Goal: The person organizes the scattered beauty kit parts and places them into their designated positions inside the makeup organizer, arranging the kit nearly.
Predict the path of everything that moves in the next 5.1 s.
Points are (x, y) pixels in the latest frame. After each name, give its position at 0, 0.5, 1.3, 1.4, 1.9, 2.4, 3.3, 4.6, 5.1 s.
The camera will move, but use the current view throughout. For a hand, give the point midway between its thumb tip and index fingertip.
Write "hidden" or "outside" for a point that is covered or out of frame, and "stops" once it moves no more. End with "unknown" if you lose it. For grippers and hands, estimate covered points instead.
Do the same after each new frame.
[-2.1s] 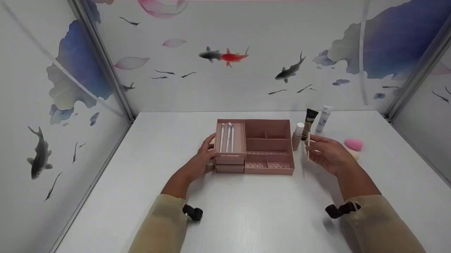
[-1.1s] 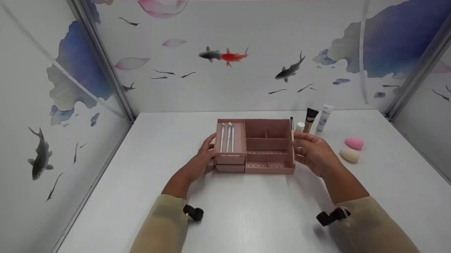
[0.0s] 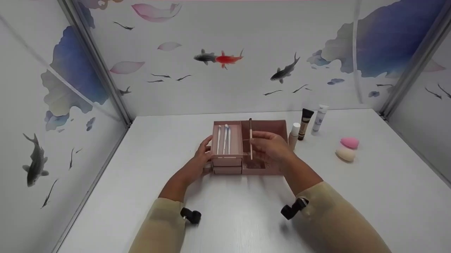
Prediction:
thin makeup brush with dark tip: (251, 139) (243, 134) (234, 139) stops
right hand: (254, 137) (245, 133) (245, 132) (245, 132) (260, 133) (283, 133) (325, 134) (357, 142) (355, 149)

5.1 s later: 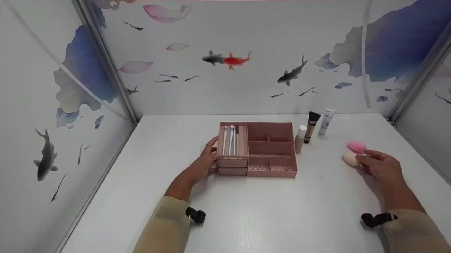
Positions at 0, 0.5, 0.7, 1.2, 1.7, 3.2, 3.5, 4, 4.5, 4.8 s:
beige makeup sponge: (352, 159) (350, 159) (345, 155) (325, 152) (299, 153) (261, 164) stops
right hand: (362, 154) (358, 157) (355, 154) (330, 150) (305, 151) (267, 163) (268, 165) (268, 166) (270, 161) (283, 147)

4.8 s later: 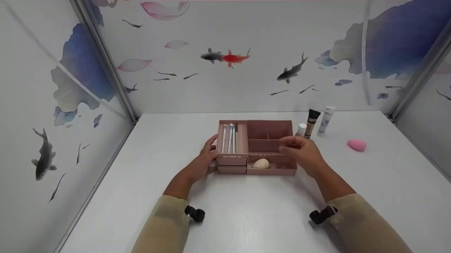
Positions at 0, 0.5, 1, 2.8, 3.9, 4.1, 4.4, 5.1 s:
pink makeup sponge: (357, 145) (357, 145) hidden hidden (323, 132) (315, 134) (300, 141) (288, 151)
right hand: (283, 145) (316, 133) (353, 133) unknown

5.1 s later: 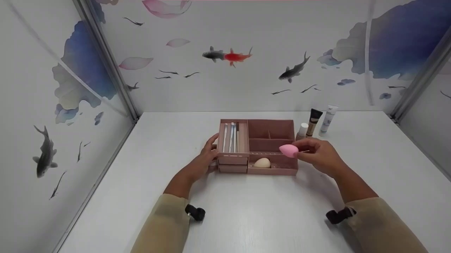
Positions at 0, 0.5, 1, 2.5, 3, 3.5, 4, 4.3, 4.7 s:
pink makeup sponge: (289, 150) (285, 158) (284, 163) stops
right hand: (294, 151) (291, 159) (291, 163) (329, 128) (344, 110) (342, 105) (339, 107) stops

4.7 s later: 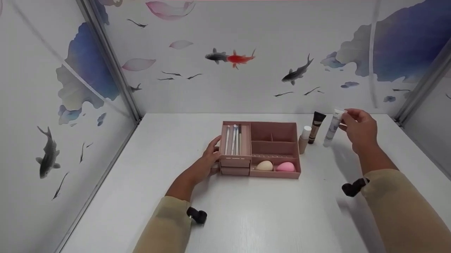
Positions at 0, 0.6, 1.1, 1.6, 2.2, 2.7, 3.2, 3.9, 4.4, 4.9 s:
white cosmetic tube: (334, 125) (331, 123) (312, 127) (284, 125) (262, 128) (256, 131) stops
right hand: (345, 112) (344, 108) (324, 110) (296, 109) (272, 117) (263, 122) (267, 119) (307, 114) (327, 117) (328, 117)

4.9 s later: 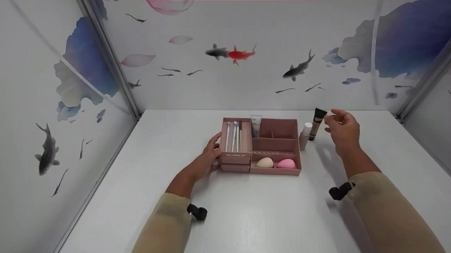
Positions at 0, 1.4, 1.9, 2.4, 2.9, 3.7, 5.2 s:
black and tan cosmetic tube: (316, 124) (319, 125) (317, 126) (301, 121) (278, 117) (268, 129) (268, 129)
right hand: (329, 114) (325, 113) (324, 112) (308, 108) (286, 106) (273, 123) (305, 116)

